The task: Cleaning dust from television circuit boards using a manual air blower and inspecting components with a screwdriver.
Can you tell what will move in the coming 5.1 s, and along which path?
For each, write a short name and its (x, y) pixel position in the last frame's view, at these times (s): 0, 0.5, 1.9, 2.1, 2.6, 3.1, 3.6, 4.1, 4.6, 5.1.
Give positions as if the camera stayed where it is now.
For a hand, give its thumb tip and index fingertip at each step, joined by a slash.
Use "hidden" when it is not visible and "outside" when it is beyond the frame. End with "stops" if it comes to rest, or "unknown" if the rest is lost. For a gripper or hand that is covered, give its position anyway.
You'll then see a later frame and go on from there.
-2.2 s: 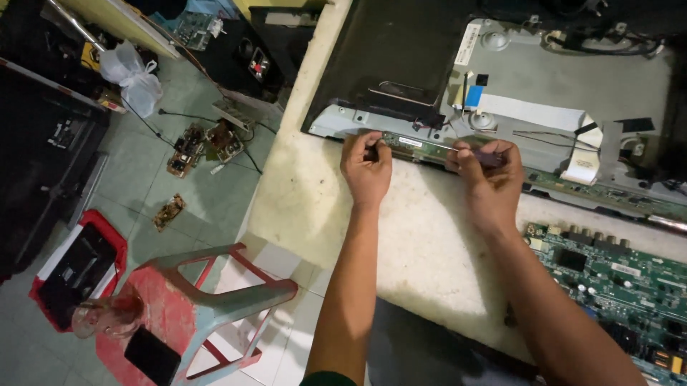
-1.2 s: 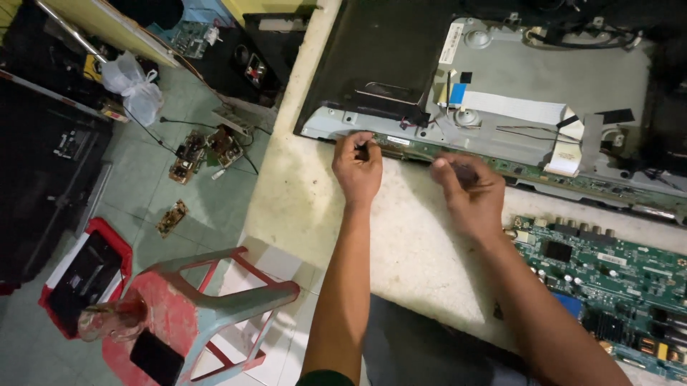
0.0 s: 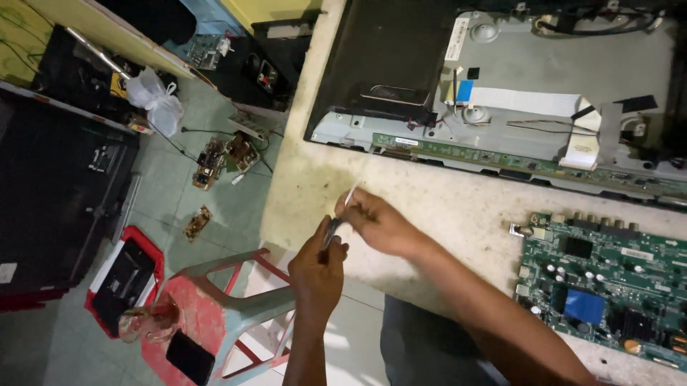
small blue-handled screwdriver: (335, 225) (333, 202) (340, 178) (340, 172) (338, 181) (339, 175) (344, 176) (377, 210) (462, 265) hidden
left hand: (336, 241)/(329, 218) (332, 216)/(329, 197) (339, 186)/(332, 178) (338, 178)/(332, 174) (340, 183)/(328, 180) (331, 176)/(329, 192) (345, 176)/(333, 197) (325, 187)/(337, 195) (373, 175)/(374, 168) (478, 120)/(475, 118)
right hand: (341, 204)/(338, 211) (367, 149)/(364, 143) (373, 140)/(368, 143) (369, 142)/(363, 143) (365, 142)/(362, 143) (365, 137)/(365, 141) (367, 135)/(365, 142) (377, 146)/(376, 148) (440, 202)/(436, 198) (446, 226)/(449, 208)

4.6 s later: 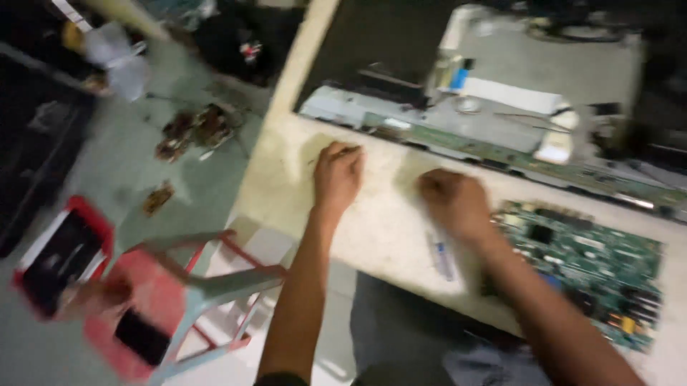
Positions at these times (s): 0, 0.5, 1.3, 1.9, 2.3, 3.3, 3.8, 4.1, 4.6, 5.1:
small blue-handled screwdriver: (439, 247) hidden hidden hidden outside outside stops
long narrow green circuit board: (511, 159) (511, 159) (511, 159) (495, 149) (486, 145) (478, 147) (487, 149) (487, 148) (509, 154) (498, 151)
left hand: (359, 156)/(360, 150) (467, 110)/(464, 107) (534, 63)/(535, 52) (373, 131)/(367, 116) (382, 130)/(365, 110) (371, 129)/(367, 124) (378, 129)/(366, 114) (505, 156)/(508, 137) (549, 147)/(556, 119) (578, 135)/(556, 127)
right hand: (423, 186)/(419, 183) (426, 210)/(430, 194) (541, 265)/(528, 259) outside outside (656, 210)/(673, 206) (653, 204)/(681, 190) (656, 206)/(684, 192) (655, 209)/(686, 192) (663, 216)/(684, 193)

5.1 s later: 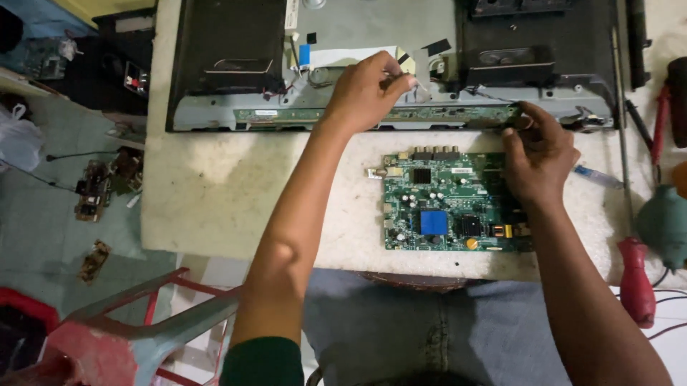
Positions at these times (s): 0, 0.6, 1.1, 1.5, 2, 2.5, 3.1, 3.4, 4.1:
left hand: (412, 79)/(398, 78) (414, 69)/(367, 100) (415, 66)/(366, 100) (414, 68)/(365, 101) (413, 68)/(365, 102) (415, 68)/(366, 102) (418, 67)/(367, 94) (418, 68)/(368, 101) (412, 72)/(363, 102)
right hand: (511, 132)/(520, 106) (512, 130)/(521, 104) (516, 127)/(523, 111) (523, 125)/(524, 115) (523, 126)/(523, 116) (522, 125)/(523, 117) (523, 125)/(524, 117) (524, 125)/(524, 118) (519, 129)/(521, 122)

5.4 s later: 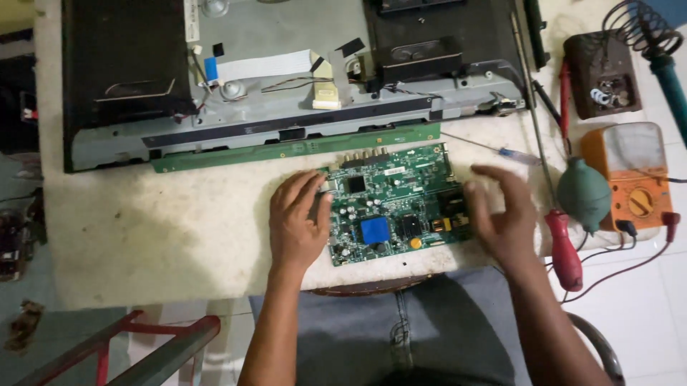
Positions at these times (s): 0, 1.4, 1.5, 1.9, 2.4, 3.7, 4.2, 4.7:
green rubber air blower: (584, 192) (584, 192) (584, 192) (628, 168) (513, 130) (495, 173) (526, 189) (492, 132)
left hand: (333, 197)/(323, 178) (343, 213)/(336, 198) (346, 215)/(337, 199) (400, 143)/(374, 148) (383, 138)/(369, 139) (327, 154)/(322, 163) stops
right hand: (464, 182)/(471, 168) (556, 204)/(584, 182) (559, 206)/(607, 167) (606, 179)/(659, 150) (548, 136)/(532, 123) (482, 196)/(492, 163) (503, 209)/(527, 191) (465, 138)/(525, 113)

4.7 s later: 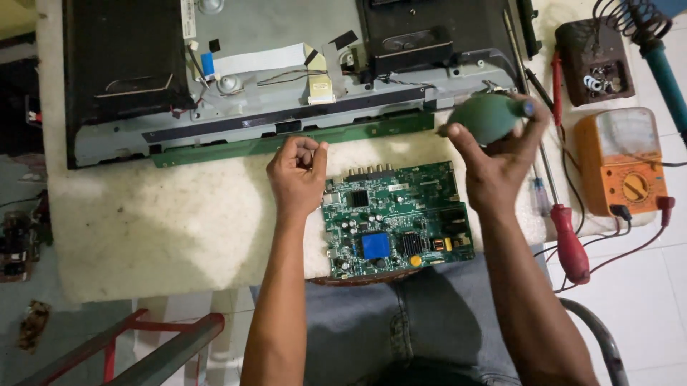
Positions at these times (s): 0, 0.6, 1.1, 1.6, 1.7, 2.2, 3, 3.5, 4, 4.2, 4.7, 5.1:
long narrow green circuit board: (295, 138) (298, 139) (287, 144) (303, 138) (302, 139) (299, 140) (302, 139) (299, 139) (312, 138) (308, 138) stops
green rubber air blower: (485, 118) (446, 133) (345, 146) (370, 129) (368, 133) (361, 130) (244, 144) (244, 186) (166, 184) (167, 188) (162, 187) (168, 186)
left hand: (323, 146)/(318, 154) (351, 161)/(336, 137) (383, 153)/(330, 119) (392, 129)/(358, 109) (387, 129)/(358, 111) (391, 132)/(347, 109) (269, 143)/(250, 132) (261, 191)/(231, 168) (155, 182)/(146, 164) (159, 185)/(147, 167) (152, 186)/(145, 167) (164, 186)/(148, 166)
right hand: (459, 125)/(517, 98) (432, 142)/(461, 114) (443, 133)/(445, 115) (439, 132)/(436, 114) (439, 132)/(435, 114) (441, 133)/(436, 112) (439, 137)/(438, 116) (435, 132)/(437, 114) (437, 127)/(445, 122) (440, 127)/(443, 112) (436, 126)/(439, 111) (437, 123)/(447, 135)

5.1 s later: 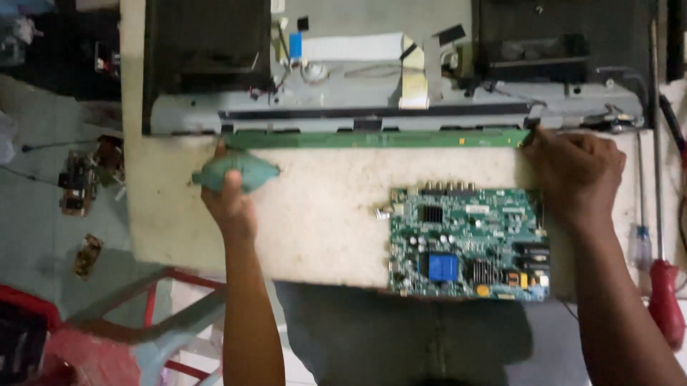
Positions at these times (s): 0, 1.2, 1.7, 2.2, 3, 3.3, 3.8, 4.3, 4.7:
long narrow green circuit board: (376, 139) (386, 133) hidden hidden (378, 141) (377, 143) (374, 141) (375, 142) (399, 144)
green rubber air blower: (236, 172) (222, 175) (188, 190) (194, 183) (293, 178) (296, 177) (295, 170) (315, 179) (348, 161)
left hand: (234, 174)/(219, 148) (207, 177)/(212, 163) (186, 182)/(175, 182) (205, 177)/(183, 176) (307, 177)/(277, 162) (311, 174)/(283, 159) (324, 179)/(284, 154) (334, 178)/(306, 161) (370, 165)/(336, 146)

